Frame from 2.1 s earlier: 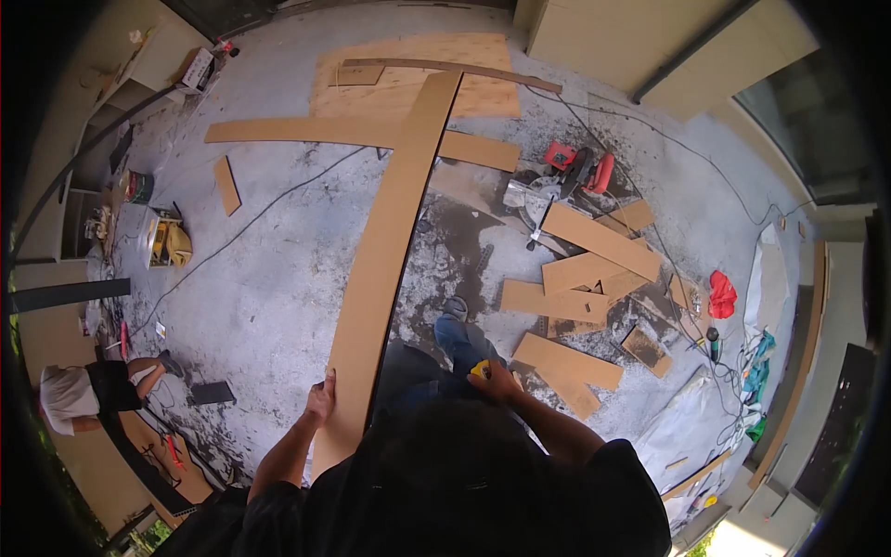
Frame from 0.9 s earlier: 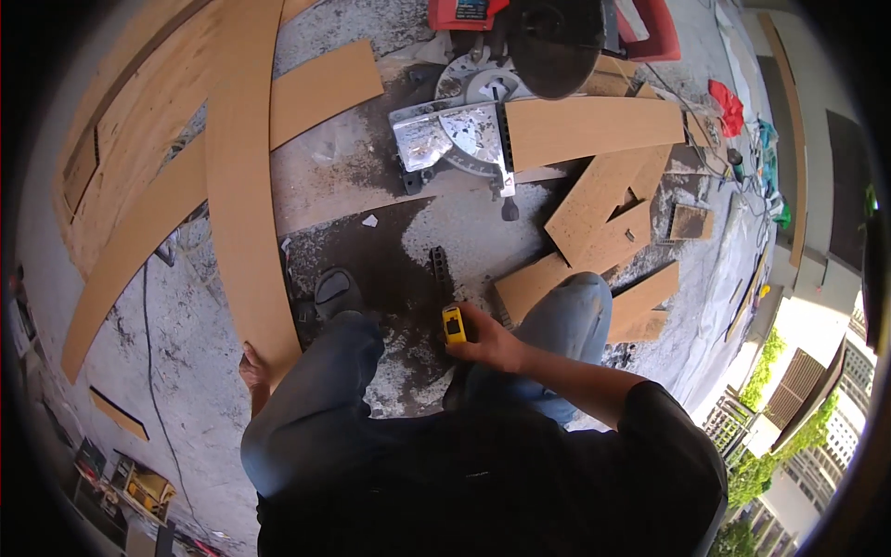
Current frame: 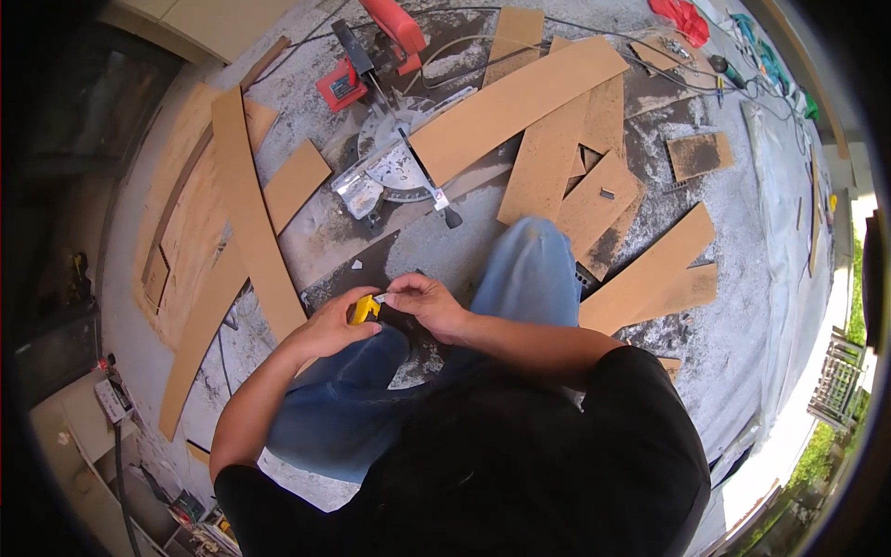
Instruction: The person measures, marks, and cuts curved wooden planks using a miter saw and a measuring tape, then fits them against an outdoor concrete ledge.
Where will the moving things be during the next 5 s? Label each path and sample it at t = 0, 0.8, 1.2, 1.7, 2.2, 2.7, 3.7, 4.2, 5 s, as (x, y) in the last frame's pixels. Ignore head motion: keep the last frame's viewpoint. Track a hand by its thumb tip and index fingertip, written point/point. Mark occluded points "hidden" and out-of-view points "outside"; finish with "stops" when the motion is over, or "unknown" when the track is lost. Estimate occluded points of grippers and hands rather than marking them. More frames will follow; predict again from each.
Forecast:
yellow tape measure: (365, 309) (337, 271) (367, 245) (339, 244) (364, 247) (377, 267) (299, 359) (312, 341) (296, 305)
medium tan plank: (518, 106) (518, 106) (518, 106) (518, 106) (518, 106) (518, 106) (575, 123) (659, 265) (651, 238)
red and silver miter saw: (387, 125) (387, 125) (387, 125) (387, 125) (387, 125) (387, 125) (387, 125) (387, 125) (408, 126)
left hand: (376, 327)/(373, 288) (362, 252)/(357, 263) (390, 226)/(386, 238) (371, 222)/(364, 231) (370, 225)/(361, 231) (400, 226)/(388, 225) (283, 322)/(267, 297) (312, 302)/(301, 280) (263, 269)/(275, 261)
right hand: (392, 294)/(389, 288) (542, 228)/(554, 212) (548, 247)/(554, 233) (552, 243)/(557, 232) (548, 241)/(550, 229) (476, 153)/(474, 167) (578, 167)/(568, 171) (647, 317)/(640, 330) (470, 204)/(477, 201)

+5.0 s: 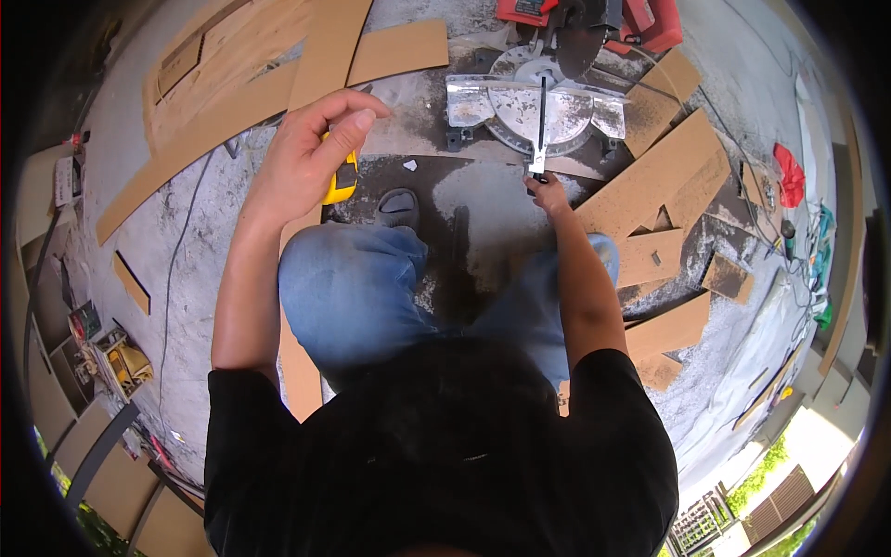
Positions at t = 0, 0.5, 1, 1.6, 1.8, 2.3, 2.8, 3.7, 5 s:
long tan plank: (320, 77) (320, 77) (320, 77) (320, 77) (320, 77) (320, 77) (320, 77) (272, 159) (371, 335)
yellow tape measure: (340, 177) hidden hidden hidden hidden hidden hidden (463, 295) (463, 295)
red and silver miter saw: (543, 81) (524, 83) (524, 84) (521, 84) (525, 83) (526, 79) (520, 80) (542, 66) (525, 71)
left hand: (378, 118)/(390, 118) (459, 135)/(451, 132) (459, 142)/(454, 123) (459, 142)/(452, 130) (461, 139)/(454, 127) (455, 140)/(451, 124) (456, 139)/(453, 124) (286, 209)/(276, 220) (303, 350)/(296, 343)
right hand: (537, 181)/(543, 182) (512, 184)/(523, 184) (507, 182)/(519, 183) (523, 180)/(534, 175) (514, 186)/(533, 185) (516, 191)/(520, 188) (519, 192)/(522, 191) (531, 201)/(537, 206) (749, 37)/outside

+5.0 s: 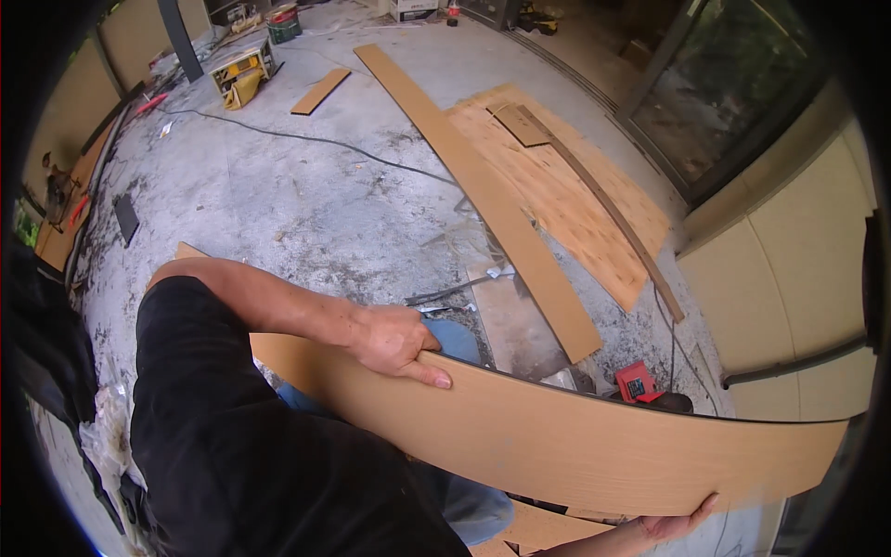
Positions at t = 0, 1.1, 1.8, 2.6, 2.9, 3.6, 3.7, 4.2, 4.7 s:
long tan plank: (452, 418) (439, 274) (510, 325) (490, 316) (489, 326) (533, 338) (531, 334) (541, 336) (534, 348)
red and silver miter saw: (647, 393) (647, 393) (647, 393) (606, 428) (600, 433) (605, 425) stops
left hand: (445, 376)/(413, 354) (440, 234)/(430, 217) (431, 266)/(413, 272) (452, 255)/(457, 257) (455, 261)/(459, 263) (458, 256)/(467, 260) (456, 253)/(465, 259) (503, 380)/(524, 376) (529, 418)/(564, 416)
right hand: (712, 496)/(713, 466) (528, 541)/(531, 521) (532, 434)/(527, 419) (512, 468)/(524, 475) (523, 476)/(535, 484) (573, 454)/(579, 452) stops

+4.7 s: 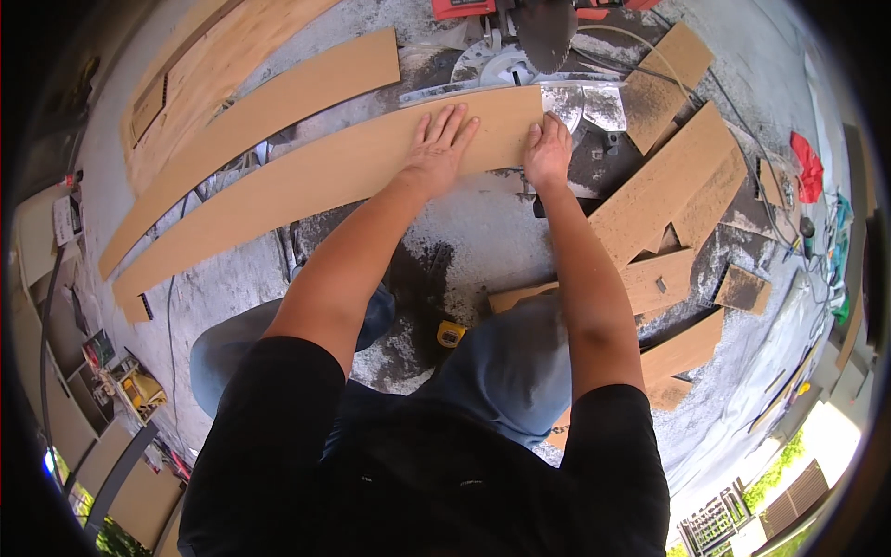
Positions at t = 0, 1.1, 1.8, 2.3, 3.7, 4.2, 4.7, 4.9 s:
long tan plank: (313, 177) (287, 187) (301, 183) (280, 189) (264, 198) (298, 186) (320, 176) (339, 158)
stacked pair of tan planks: (661, 184) (661, 184) (661, 184) (661, 184) (661, 184) (661, 184) (661, 184) (678, 261)
red and silver miter saw: (515, 67) (515, 60) (530, 82) (516, 62) (529, 54) (528, 64) (525, 48) (525, 48)
left hand: (456, 168)/(472, 119) (448, 160)/(472, 119) (445, 159)/(469, 120) (445, 156)/(469, 119) (476, 155)/(485, 122) (454, 180)/(459, 122) (419, 178)/(429, 124) (421, 174)/(433, 120)
right hand: (536, 128)/(544, 116) outside (643, 50)/(654, 43) (628, 13)/(640, 30) (676, 14)/(670, 15) outside (599, 266)/(618, 275) (611, 233)/(619, 247)

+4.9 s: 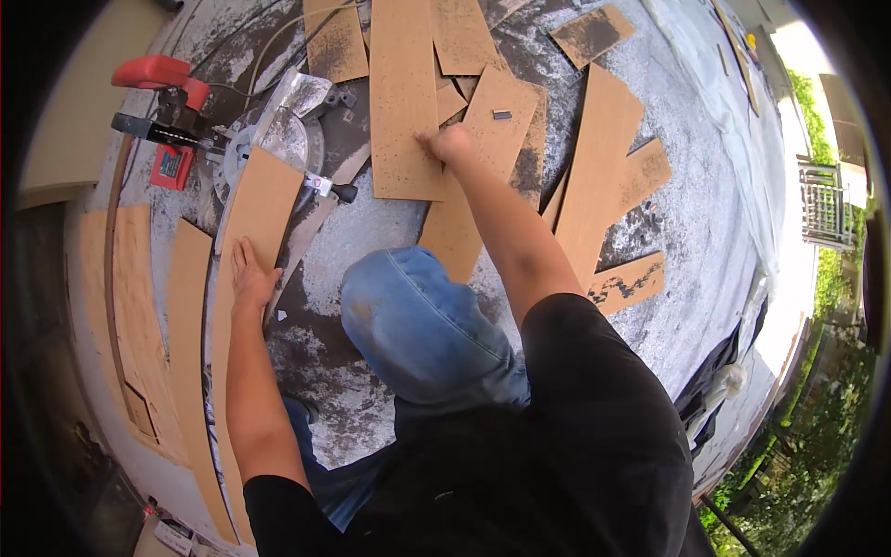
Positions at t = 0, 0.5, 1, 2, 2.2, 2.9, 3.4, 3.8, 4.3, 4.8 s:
long tan plank: (226, 320) (230, 351) (238, 347) (238, 347) (238, 347) (238, 347) (238, 347) (238, 347) (237, 475) (231, 483)
stacked pair of tan planks: (404, 97) (378, 100) (459, 160) (477, 173) (488, 177) (79, 448) outside (310, 555) (306, 548) (304, 551)
left hand: (274, 270)/(241, 238) (280, 330)/(259, 314) (286, 366)/(272, 356) (226, 525)/(208, 514) outside outside/(143, 515) outside/(245, 547) (307, 538)/(313, 527) (310, 530)/(317, 516) (289, 533)/(297, 521)
right hand: (416, 138)/(441, 136) (380, 138)/(415, 140) (459, 233)/(480, 225) (490, 224)/(509, 208) (521, 202)/(513, 187) (256, 473)/(181, 375) (257, 530)/(241, 518) (259, 472)/(268, 454) (237, 457)/(241, 450) (229, 465)/(231, 461)

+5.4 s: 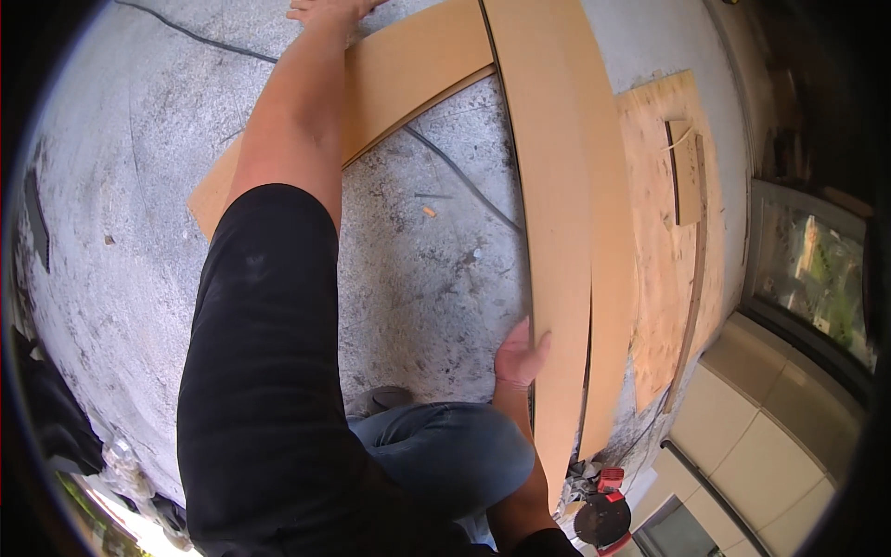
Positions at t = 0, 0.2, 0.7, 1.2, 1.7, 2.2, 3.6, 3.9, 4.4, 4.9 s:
long tan plank: (554, 181) (562, 202) (548, 202) (563, 195) (573, 191) (521, 189) (496, 193) (491, 242) (505, 273) (512, 292)
short tan plank offcut: outside outside (333, 14) (371, 109) (378, 103) (389, 87) (389, 87) (389, 87) (389, 87) hidden
left hand: outside (394, 3)/outside (282, 76)/(275, 54) (323, 229)/(306, 161) (343, 191)/(370, 131) (552, 223)/(533, 199) (521, 245)/(523, 235) (505, 241)/(509, 241) (528, 259)/(527, 256) (528, 402)/(520, 389)
right hand: (554, 335)/(550, 315) (555, 339)/(548, 318) (555, 339)/(545, 313) (561, 323)/(556, 303) (574, 331)/(570, 309) (538, 363)/(521, 343) (500, 458)/(494, 458) (532, 487)/(524, 486) (537, 482)/(527, 472) (539, 486)/(522, 481)

